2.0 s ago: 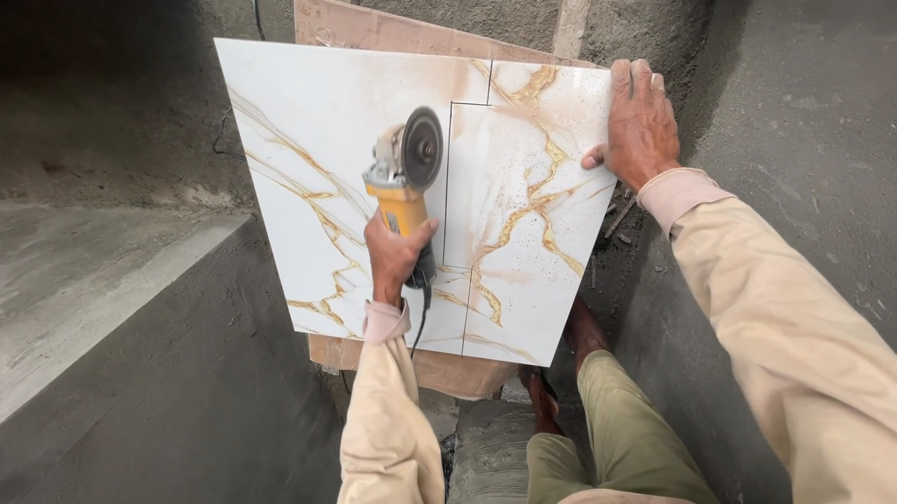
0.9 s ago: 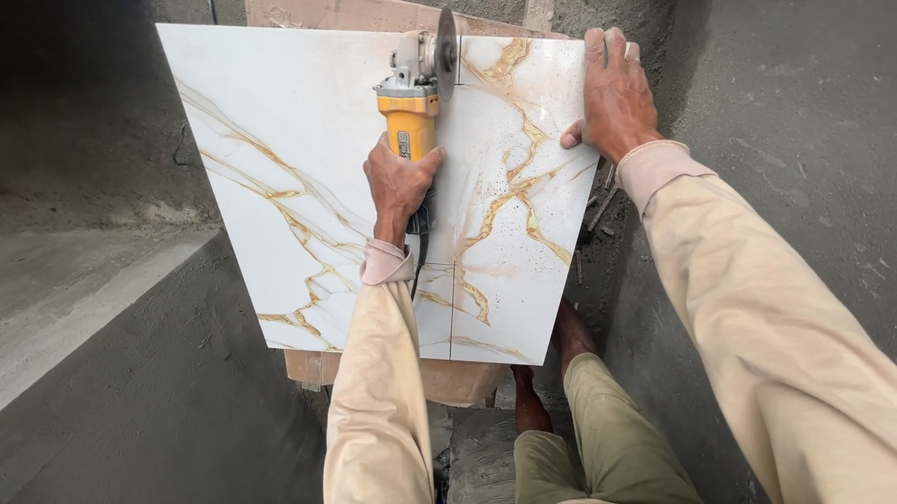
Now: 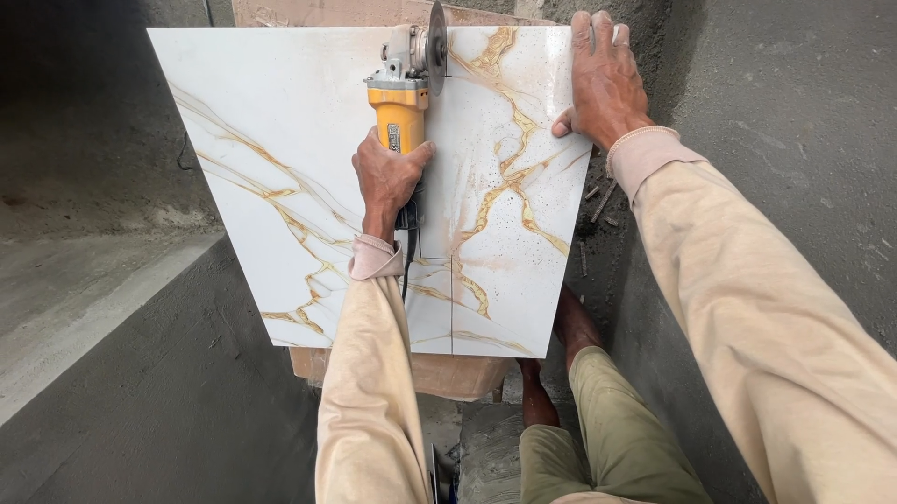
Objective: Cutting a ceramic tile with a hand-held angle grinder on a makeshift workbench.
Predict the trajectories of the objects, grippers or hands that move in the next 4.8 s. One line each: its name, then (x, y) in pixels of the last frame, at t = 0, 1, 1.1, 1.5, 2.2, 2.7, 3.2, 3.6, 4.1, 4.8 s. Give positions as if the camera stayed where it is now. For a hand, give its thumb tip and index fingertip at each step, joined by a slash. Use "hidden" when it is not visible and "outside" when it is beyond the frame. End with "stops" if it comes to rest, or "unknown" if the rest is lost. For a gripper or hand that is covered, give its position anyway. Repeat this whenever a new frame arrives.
yellow angle grinder: (399, 118) (405, 116) (404, 116) (405, 111) (403, 107) (403, 108) (363, 187) (324, 357) (298, 445) (316, 444)
narrow marble-pattern tile offcut: (510, 193) (511, 191) (511, 191) (513, 189) (513, 189) (511, 189) (504, 186) (507, 216) (501, 239) (507, 277)
left hand: (429, 144)/(399, 150) (433, 143)/(404, 151) (433, 144)/(404, 152) (432, 144)/(404, 151) (431, 143)/(401, 149) (433, 143)/(402, 148) (413, 202)/(378, 205) (366, 360)/(332, 345) (346, 433)/(291, 422) (348, 436)/(341, 443)
right hand: (562, 130)/(582, 15) (560, 126)/(583, 14) (560, 127)/(583, 14) (562, 127)/(585, 15) (559, 130)/(585, 14) (558, 129)/(586, 11) (549, 122)/(610, 24) (536, 286)/(545, 281) (534, 294)/(548, 281) (547, 280)/(560, 249)

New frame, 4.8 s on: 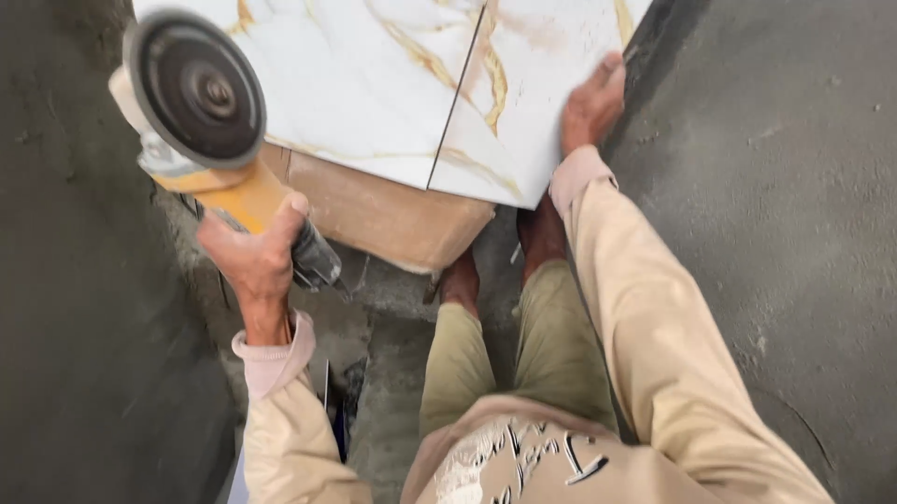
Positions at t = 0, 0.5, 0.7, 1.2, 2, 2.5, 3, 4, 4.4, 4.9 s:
yellow angle grinder: (235, 189) (232, 250) (217, 291) (201, 370) (237, 408) (226, 477) outside outside outside outside
narrow marble-pattern tile offcut: (540, 77) (552, 62) (562, 29) (563, 29) (627, 64) (658, 202) (642, 270) (593, 287) (613, 336) (557, 387)
left hand: (298, 191)/(280, 205) (287, 246)/(271, 258) (280, 298)/(238, 274) (257, 359)/(234, 350) (285, 403)/(262, 388) (275, 478)/(245, 450) outside/(247, 503) outside outside outside
right hand: (615, 63)/(613, 56) (602, 78)/(592, 101) (614, 81)/(579, 98) (642, 90)/(602, 98) (692, 153)/(648, 186) (674, 290)/(665, 305) (685, 359)/(664, 364) (601, 343)/(598, 343) (593, 423)/(598, 395) (535, 440)/(539, 447)

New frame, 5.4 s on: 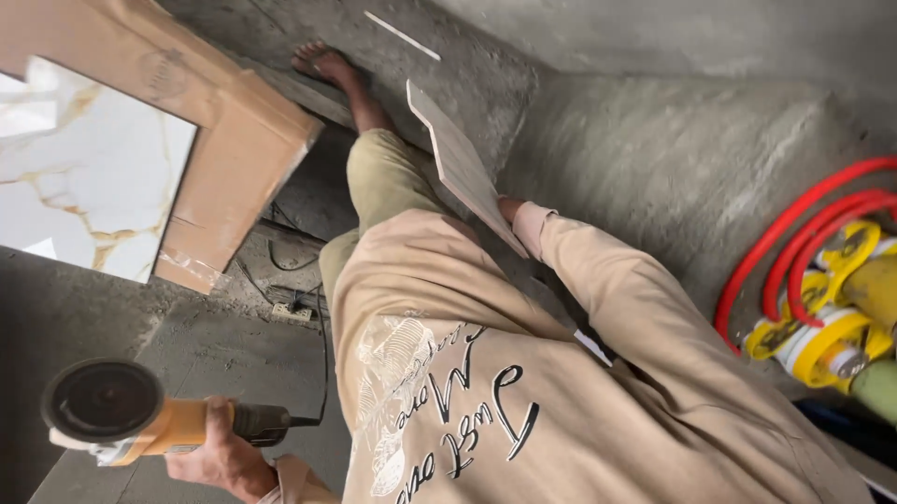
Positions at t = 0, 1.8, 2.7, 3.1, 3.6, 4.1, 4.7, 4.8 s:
yellow angle grinder: (165, 424) (231, 338) (227, 396) (216, 379) (216, 384) (241, 450) (146, 479) (139, 478)
narrow marble-pattern tile offcut: (460, 165) (594, 133) (579, 145) (581, 111) (525, 106) (525, 106) hidden hidden
left hand: (220, 398)/(202, 401) (270, 319)/(264, 332) (258, 357)/(255, 370) (249, 343)/(241, 355) (242, 348)/(241, 360) (252, 416)/(258, 416) (145, 449)/(161, 449) (135, 449)/(152, 450)
right hand: (537, 230)/(536, 246) (549, 165)/(541, 169) (583, 73)/(595, 68) (609, 95)/(619, 75) (588, 115)/(602, 100) (312, 81)/(310, 42) (118, 150)/(147, 103) (125, 151)/(153, 98)

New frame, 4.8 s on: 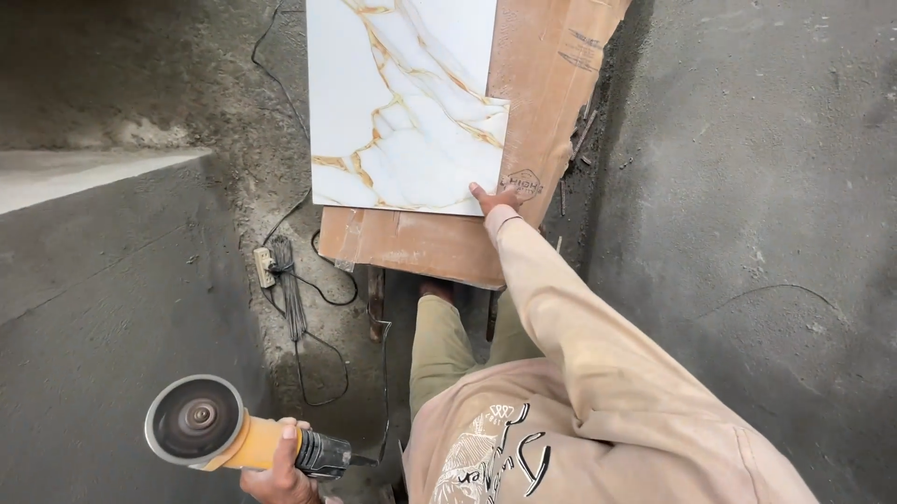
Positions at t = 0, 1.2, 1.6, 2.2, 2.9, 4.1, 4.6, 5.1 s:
yellow angle grinder: (252, 442) hidden (327, 436) outside (332, 428) (597, 104) (597, 100) (595, 90)
large white marble-pattern tile: (404, 98) (405, 62) (382, 47) (410, 59) (528, 50) (510, 30) stops
right hand: (472, 183)/(515, 185) (463, 176)/(473, 169) (425, 130)/(432, 115) (513, 99)/(501, 79) (733, 151)/(742, 154) (751, 168)/(751, 149) (752, 167)/(750, 149) (746, 159)/(757, 149)

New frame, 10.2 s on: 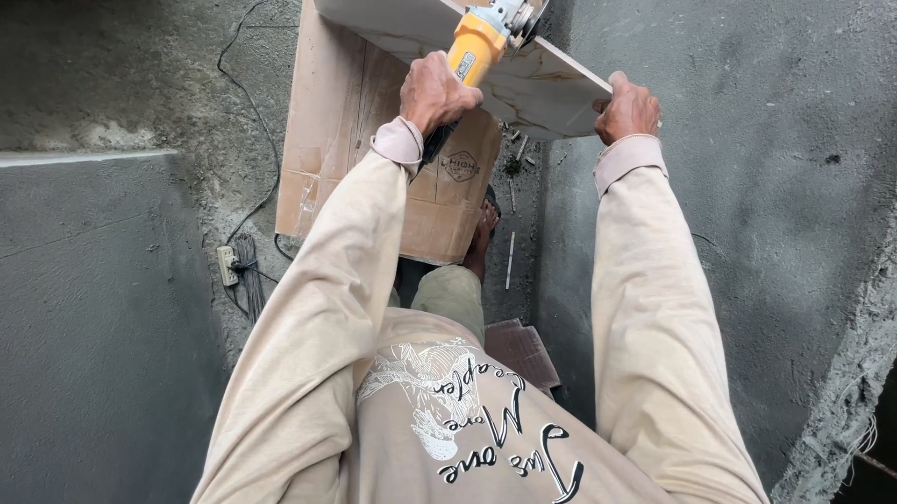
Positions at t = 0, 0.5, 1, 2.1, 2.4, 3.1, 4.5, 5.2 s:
yellow angle grinder: (475, 48) (458, 41) (470, 50) (466, 43) (413, 10) (201, 148) (279, 278) (286, 223)
large white marble-pattern tile: (437, 28) (423, 28) (433, 36) (429, 30) (456, 44) (446, 44) (451, 57) (448, 70)
left hand: (474, 95)/(450, 84) (466, 88)/(437, 74) (474, 98)/(446, 86) (469, 91)/(443, 78) (430, 65)/(397, 51) (262, 179)/(242, 178) (315, 270)/(297, 275) (324, 228)/(300, 228)
right hand: (611, 116)/(615, 101) (609, 114)/(615, 103) (607, 116)/(614, 104) (607, 114)/(615, 104) (604, 104)/(616, 100) (607, 101)/(600, 95) (596, 81)/(599, 103) (566, 122)/(574, 149)

